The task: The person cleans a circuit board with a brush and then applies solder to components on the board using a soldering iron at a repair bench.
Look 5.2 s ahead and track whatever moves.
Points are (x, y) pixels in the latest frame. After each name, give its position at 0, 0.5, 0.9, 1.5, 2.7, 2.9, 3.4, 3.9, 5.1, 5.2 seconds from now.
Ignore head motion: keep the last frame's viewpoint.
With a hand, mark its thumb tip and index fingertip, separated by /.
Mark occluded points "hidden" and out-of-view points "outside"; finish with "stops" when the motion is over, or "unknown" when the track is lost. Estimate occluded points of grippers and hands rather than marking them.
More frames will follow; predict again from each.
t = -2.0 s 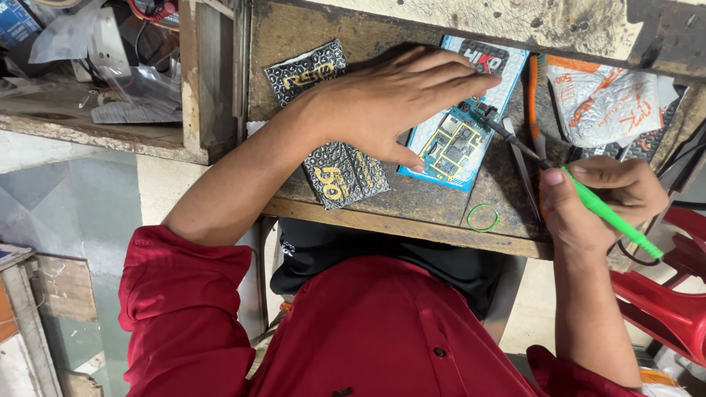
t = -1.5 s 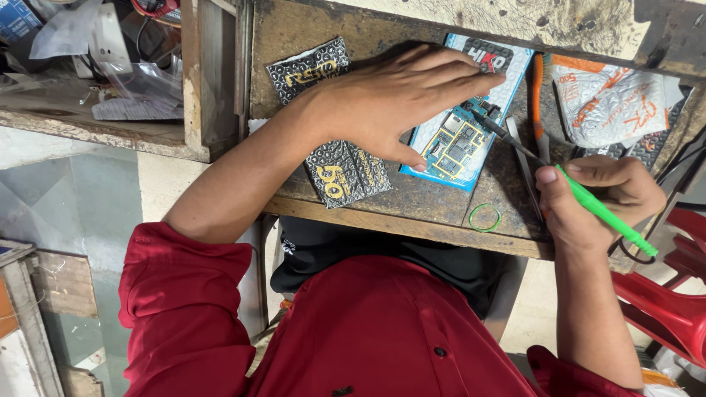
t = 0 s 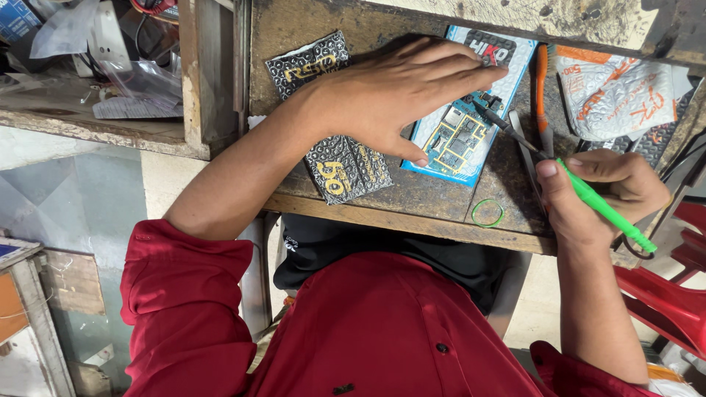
green-handled soldering iron: (574, 182) (572, 184) (560, 188) (547, 193) (550, 192) (550, 191) (558, 195) (562, 199) (570, 212) (573, 219)
right hand: (553, 166)/(578, 179) (550, 170)/(578, 180) (541, 174)/(570, 185) (525, 177)/(560, 191) (528, 175)/(565, 189) (530, 175)/(565, 189) (538, 176)/(575, 189) (542, 180)/(577, 193) (552, 188)/(587, 202) (556, 191)/(589, 202)

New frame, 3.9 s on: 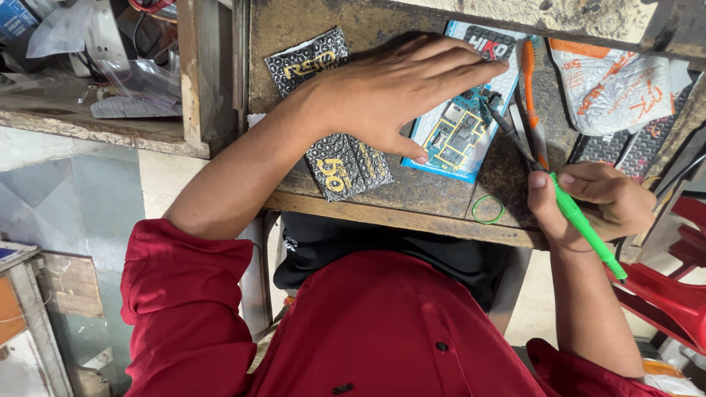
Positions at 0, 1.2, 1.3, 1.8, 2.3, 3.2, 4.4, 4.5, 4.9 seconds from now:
green-handled soldering iron: (560, 195) (569, 208) (572, 215) (565, 215) (594, 206) (586, 207) stops
right hand: (541, 177)/(576, 188) (551, 184)/(586, 198) (555, 187)/(588, 197) (547, 193)/(584, 202) (579, 187)/(611, 200) (564, 186)/(594, 200) stops

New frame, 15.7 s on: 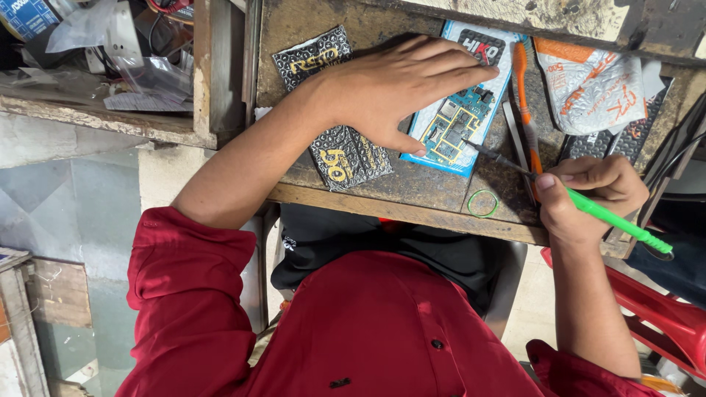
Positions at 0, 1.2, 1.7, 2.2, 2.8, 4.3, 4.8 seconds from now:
green-handled soldering iron: (572, 195) (578, 199) (591, 199) (565, 185) (564, 179) (621, 210) (585, 186)
left hand: (411, 149)/(491, 69) (415, 149)/(495, 69) (413, 154)/(494, 68) (428, 151)/(496, 56) (432, 149)/(508, 51) (493, 76)/(492, 69) (433, 175)/(497, 66)
right hand: (549, 175)/(576, 194) (556, 172)/(586, 197) (574, 176)/(597, 191) (551, 170)/(583, 175) (548, 170)/(581, 169) (606, 190)/(644, 194) (586, 181)/(605, 184)

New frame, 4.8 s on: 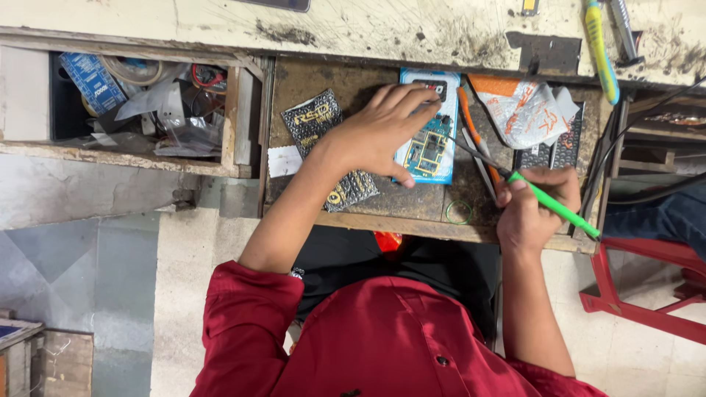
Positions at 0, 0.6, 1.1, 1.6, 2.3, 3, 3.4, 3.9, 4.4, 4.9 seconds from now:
green-handled soldering iron: (522, 182) (514, 190) (513, 188) (514, 187) (506, 188) stops
right hand: (521, 177)/(535, 178) (510, 181)/(522, 192) (508, 179)/(519, 189) (509, 180)/(520, 188) (501, 182)/(512, 188) (496, 182)/(507, 189) (497, 180)/(506, 187) (496, 180)/(505, 188) (497, 181)/(507, 188) (502, 180)/(513, 190)

